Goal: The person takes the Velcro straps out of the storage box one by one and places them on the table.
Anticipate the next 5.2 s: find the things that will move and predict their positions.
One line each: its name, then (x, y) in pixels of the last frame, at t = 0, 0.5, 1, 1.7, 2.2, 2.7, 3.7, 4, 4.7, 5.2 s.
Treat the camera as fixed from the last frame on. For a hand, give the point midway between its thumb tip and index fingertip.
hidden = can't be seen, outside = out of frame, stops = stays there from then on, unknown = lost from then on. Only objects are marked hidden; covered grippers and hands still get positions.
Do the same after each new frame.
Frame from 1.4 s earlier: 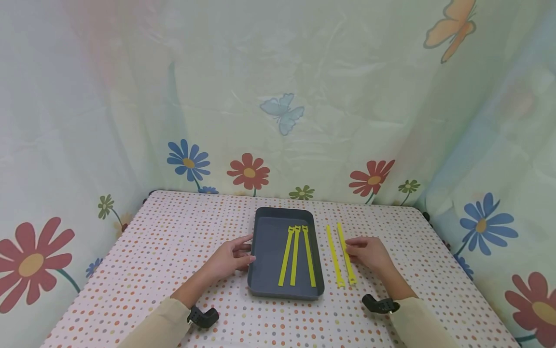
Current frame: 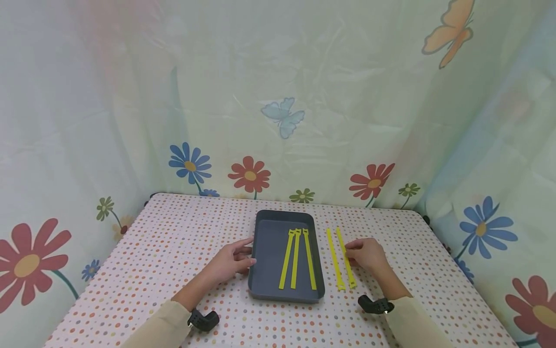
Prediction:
right hand: (359, 251) (359, 251) (358, 251) (342, 235) (321, 230) (305, 237) (298, 249) stops

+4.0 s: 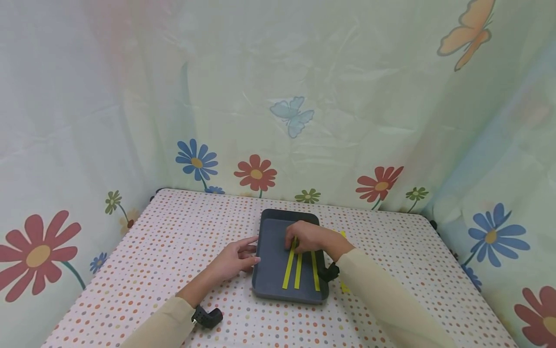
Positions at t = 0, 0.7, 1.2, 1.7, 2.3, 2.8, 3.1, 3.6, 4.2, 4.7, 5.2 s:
yellow Velcro strap: (290, 259) (289, 259) (290, 259) (288, 259) (288, 259) (287, 259) (287, 259) (288, 257) (280, 257) (278, 254) (281, 246)
right hand: (303, 251) (303, 253) (303, 253) (303, 253) (300, 254) (301, 256) (301, 257) (302, 257) (295, 255) (292, 254) (293, 246)

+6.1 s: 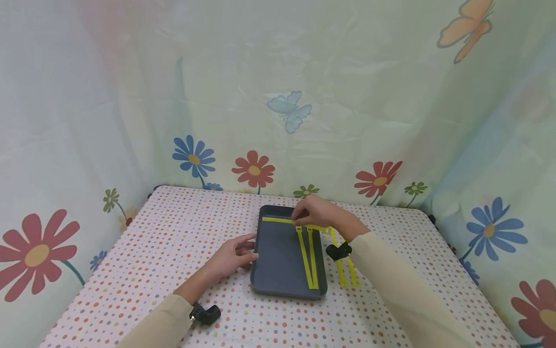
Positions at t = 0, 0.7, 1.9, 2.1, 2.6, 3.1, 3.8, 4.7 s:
yellow Velcro strap: (295, 222) (310, 214) (340, 217) (344, 219) (356, 226) (365, 235) (367, 251) (364, 256)
right hand: (305, 224) (319, 216) (351, 211) (356, 212) (369, 220) (378, 229) (378, 245) (375, 250)

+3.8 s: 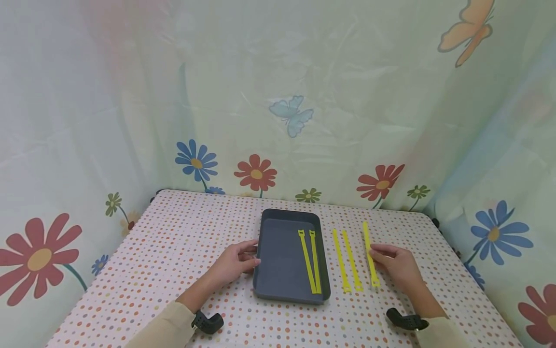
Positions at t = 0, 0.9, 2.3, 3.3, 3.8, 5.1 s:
yellow Velcro strap: (370, 254) (367, 260) (365, 260) (366, 268) hidden hidden
right hand: (381, 248) (378, 254) (379, 257) (345, 232) (325, 232) (317, 255)

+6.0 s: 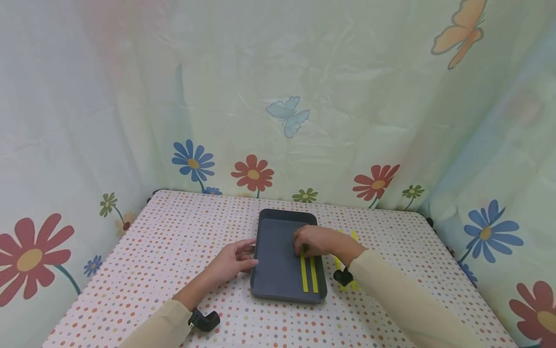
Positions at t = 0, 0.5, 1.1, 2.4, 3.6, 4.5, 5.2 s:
yellow Velcro strap: (302, 260) (299, 259) (299, 257) (289, 248) (308, 221) (334, 219) (354, 223)
right hand: (313, 258) (311, 257) (312, 256) (304, 245) (320, 221) (346, 215) (367, 218)

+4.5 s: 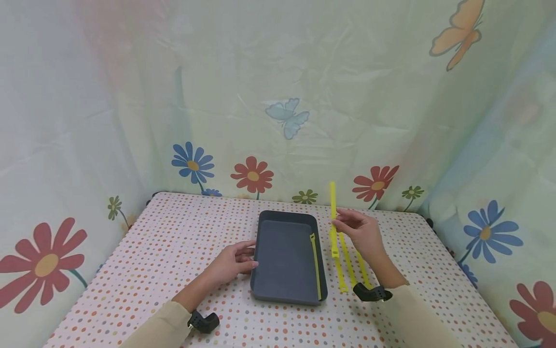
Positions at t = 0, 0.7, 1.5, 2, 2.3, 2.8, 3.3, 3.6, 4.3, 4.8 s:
yellow Velcro strap: (334, 220) (354, 224) (373, 243) (378, 255) (378, 259) stops
right hand: (346, 216) (367, 219) (385, 237) (390, 249) (389, 253) stops

